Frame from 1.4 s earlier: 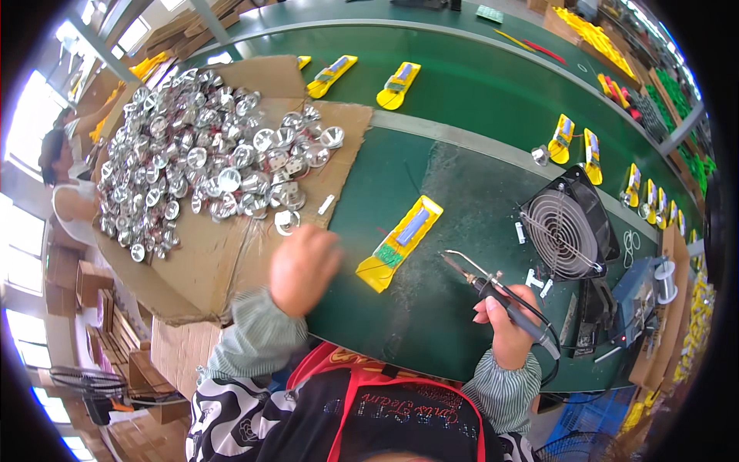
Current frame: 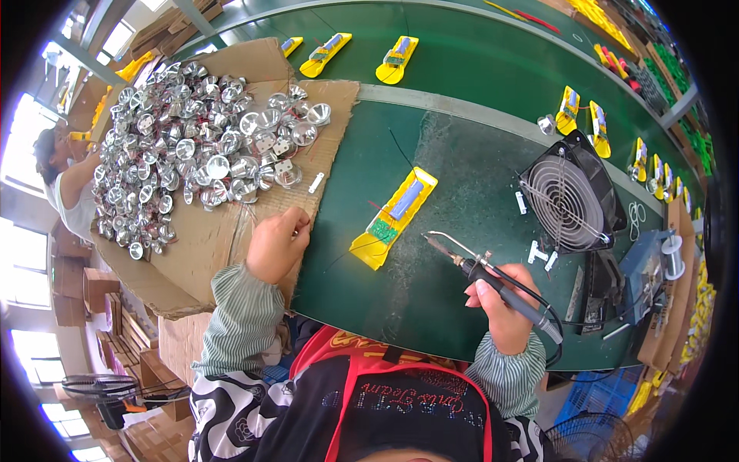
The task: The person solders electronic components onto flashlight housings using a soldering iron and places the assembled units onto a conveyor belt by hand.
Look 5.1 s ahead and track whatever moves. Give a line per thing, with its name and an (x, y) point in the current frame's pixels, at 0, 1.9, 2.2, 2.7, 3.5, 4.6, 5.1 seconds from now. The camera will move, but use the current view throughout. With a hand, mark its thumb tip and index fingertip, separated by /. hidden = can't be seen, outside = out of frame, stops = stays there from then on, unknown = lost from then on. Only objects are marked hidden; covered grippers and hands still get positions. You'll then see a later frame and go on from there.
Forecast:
soldering iron: (491, 281) (466, 274) (469, 278) (477, 286) (486, 280) (473, 274) (461, 273)
silver reflector with wires: (296, 232) hidden hidden (346, 249) (357, 224) stops
left hand: (307, 229)/(301, 225) (365, 252)/(360, 250) (359, 252)/(353, 252) (340, 243)/(340, 239) (339, 221)/(335, 216) (364, 240)/(358, 235) (364, 242)/(360, 237)
right hand: (480, 284)/(486, 275) (440, 272)/(446, 263) (438, 273)/(443, 262) (448, 277)/(452, 269) (458, 278)/(460, 268) (447, 272)/(452, 261) (434, 269)/(437, 258)

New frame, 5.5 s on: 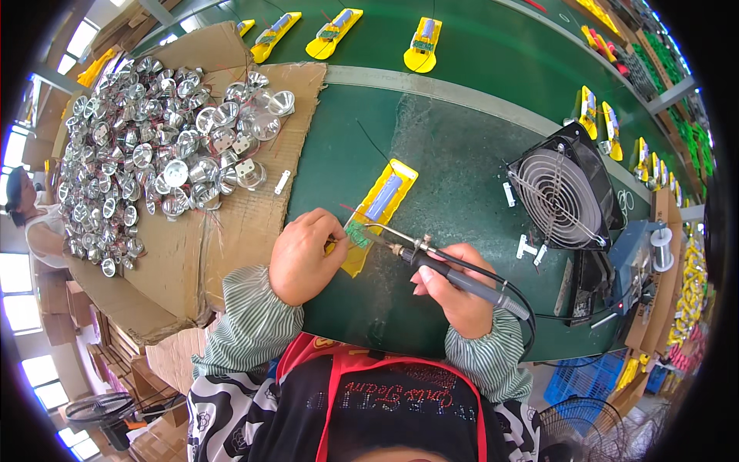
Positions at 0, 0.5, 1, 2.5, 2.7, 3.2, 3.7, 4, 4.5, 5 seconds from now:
soldering iron: (455, 277) (481, 280) (508, 283) (489, 286) (486, 286) (475, 294) (443, 279) (436, 275) (450, 282) (440, 279)
yellow flashlight housing: (378, 213) (382, 213) (491, 109) (547, 69) stops
silver reflector with wires: hidden hidden hidden (208, 195) (211, 193) (295, 261) hidden hidden hidden (307, 250)
left hand: (340, 243)/(334, 239) (342, 253)/(334, 243) (454, 142)/(447, 108) (206, 230)/(211, 217) (209, 230)/(214, 219) (292, 232)/(288, 224) (324, 251)/(319, 247) (324, 252)/(321, 249) (325, 252)/(321, 250) (322, 244)/(318, 243)
right hand: (424, 274)/(428, 263) (457, 276)/(462, 263) (484, 272)/(487, 262) (472, 287)/(478, 275) (467, 286)/(474, 275) (453, 288)/(458, 276) (411, 278)/(416, 265) (405, 276)/(410, 263) (419, 282)/(424, 268) (408, 278)/(412, 264)

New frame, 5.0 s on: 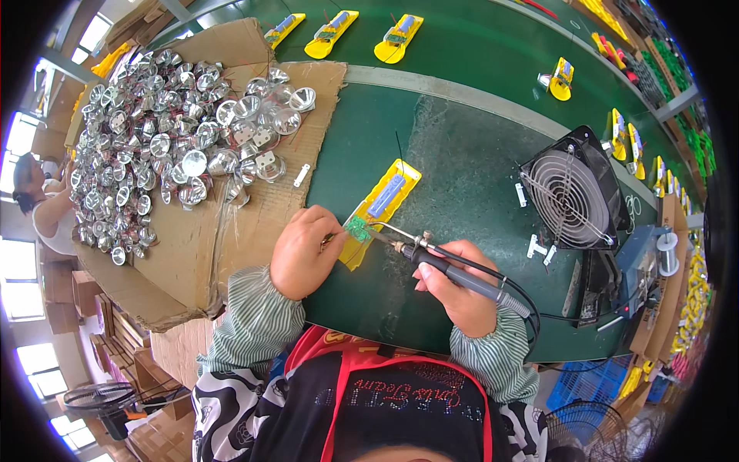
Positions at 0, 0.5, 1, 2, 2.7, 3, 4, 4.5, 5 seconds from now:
soldering iron: (455, 274) (446, 268) (451, 271) (520, 268) (517, 268) (516, 274) (497, 276) (472, 272) (450, 265)
yellow flashlight housing: (379, 210) (379, 210) (379, 210) (511, 78) (560, 71) stops
yellow flashlight housing: (398, 38) (398, 38) (398, 38) (398, 38) (419, 50) (389, 165) (373, 202) stops
silver reflector with wires: (326, 241) hidden hidden hidden (546, 86) stops
left hand: (340, 238)/(336, 236) (343, 236)/(338, 236) (343, 237)/(338, 237) (491, 105)/(478, 81) (412, 75)/(422, 40) (369, 216)/(391, 179) (217, 139)/(218, 133) (339, 230)/(334, 226) (343, 236)/(340, 231)
right hand: (424, 271)/(428, 258) (415, 265)/(419, 255) (421, 269)/(426, 259) (503, 262)/(508, 254) (496, 262)/(503, 253) (499, 268)/(504, 258) (475, 273)/(481, 262) (444, 270)/(450, 255) (420, 265)/(423, 252)

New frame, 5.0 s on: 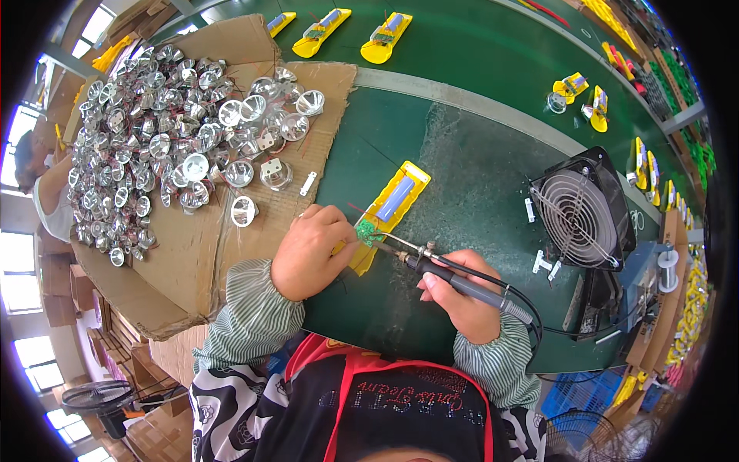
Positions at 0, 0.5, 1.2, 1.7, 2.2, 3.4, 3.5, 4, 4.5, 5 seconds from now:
soldering iron: (458, 282) (471, 282) (484, 296) (483, 294) (483, 292) (452, 271) (450, 271) (467, 280) (453, 275) (477, 278)
left hand: (351, 247)/(348, 242) (351, 247)/(348, 242) (309, 224)/(302, 205) (325, 282)/(342, 270) (331, 286)/(342, 273) (348, 235)/(341, 234) stops
right hand: (429, 280)/(432, 268) (441, 280)/(446, 267) (455, 291)/(459, 279) unknown

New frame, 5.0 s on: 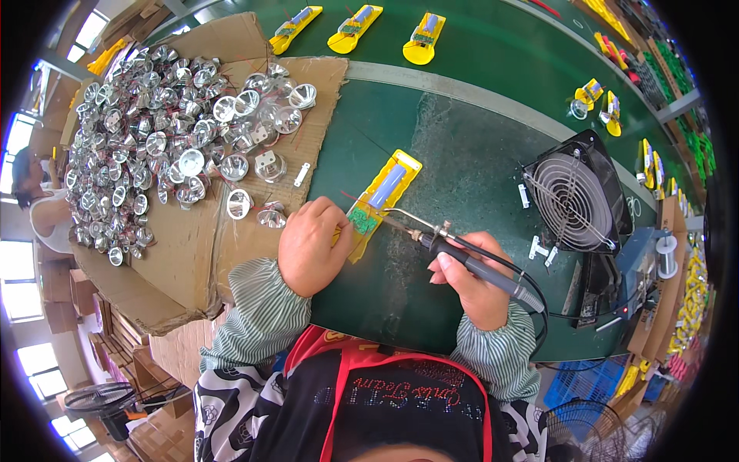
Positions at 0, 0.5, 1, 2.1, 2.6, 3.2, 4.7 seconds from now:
soldering iron: (475, 264) (512, 273) (524, 268) (517, 278) (503, 293) (481, 299) (475, 294)
yellow flashlight housing: (380, 201) (404, 175) (550, 70) (589, 95) stops
yellow flashlight housing: (424, 38) (424, 38) (424, 38) (386, 223) stops
silver reflector with wires: hidden hidden (537, 89) (587, 123) stops
silver reflector with wires: (239, 204) (239, 204) (239, 204) (239, 204) (247, 185) stops
left hand: (347, 227)/(341, 227) (379, 227)/(366, 198) (530, 70)/(522, 58) (361, 261)/(363, 219) (252, 216)/(254, 194) (329, 237)/(328, 231) (353, 260)/(348, 256)
right hand: (443, 260)/(449, 247) (486, 262)/(490, 253) (502, 254)/(505, 246) (495, 270)/(501, 257) (478, 284)/(485, 272) (455, 296)/(461, 279) (446, 293)/(449, 277)

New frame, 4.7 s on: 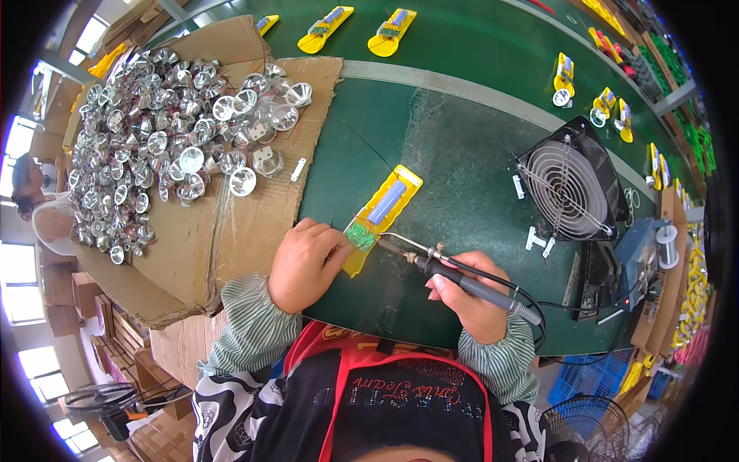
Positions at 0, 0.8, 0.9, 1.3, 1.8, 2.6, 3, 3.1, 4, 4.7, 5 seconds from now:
soldering iron: (468, 283) (465, 281) (460, 280) (449, 275) (452, 275) (512, 265) (514, 260) (515, 263) (504, 266) (489, 281) (474, 276)
yellow flashlight housing: (380, 216) (380, 216) (380, 216) (380, 216) (380, 216) (448, 112) (552, 62) (560, 69) stops
yellow flashlight housing: (391, 32) (391, 32) (391, 32) (391, 32) (391, 32) (391, 32) (391, 32) (391, 32) (380, 196) stops
silver reflector with wires: hidden hidden hidden hidden hidden hidden (538, 79) (552, 87) stops
silver reflector with wires: (242, 181) (242, 181) (242, 181) (242, 181) (242, 181) (242, 181) (242, 181) (242, 181) (242, 181) (266, 203) (319, 262)
left hand: (346, 253)/(341, 249) (333, 239)/(330, 237) (337, 242)/(332, 241) (339, 248)/(335, 243) (339, 248)/(334, 244) (420, 145)/(410, 121) (521, 70)/(512, 58) (492, 62)/(492, 40) (362, 237)/(366, 193) (267, 172)/(264, 170) (334, 231)/(331, 227)
right hand: (438, 282)/(441, 267) (434, 279)/(439, 265) (431, 278)/(436, 264) (418, 273)/(422, 261) (422, 273)/(425, 261) (492, 259)/(497, 251) (492, 251)/(497, 244) (494, 253)/(498, 247) (485, 264)/(492, 252) (466, 276)/(473, 264) (445, 273)/(450, 262)

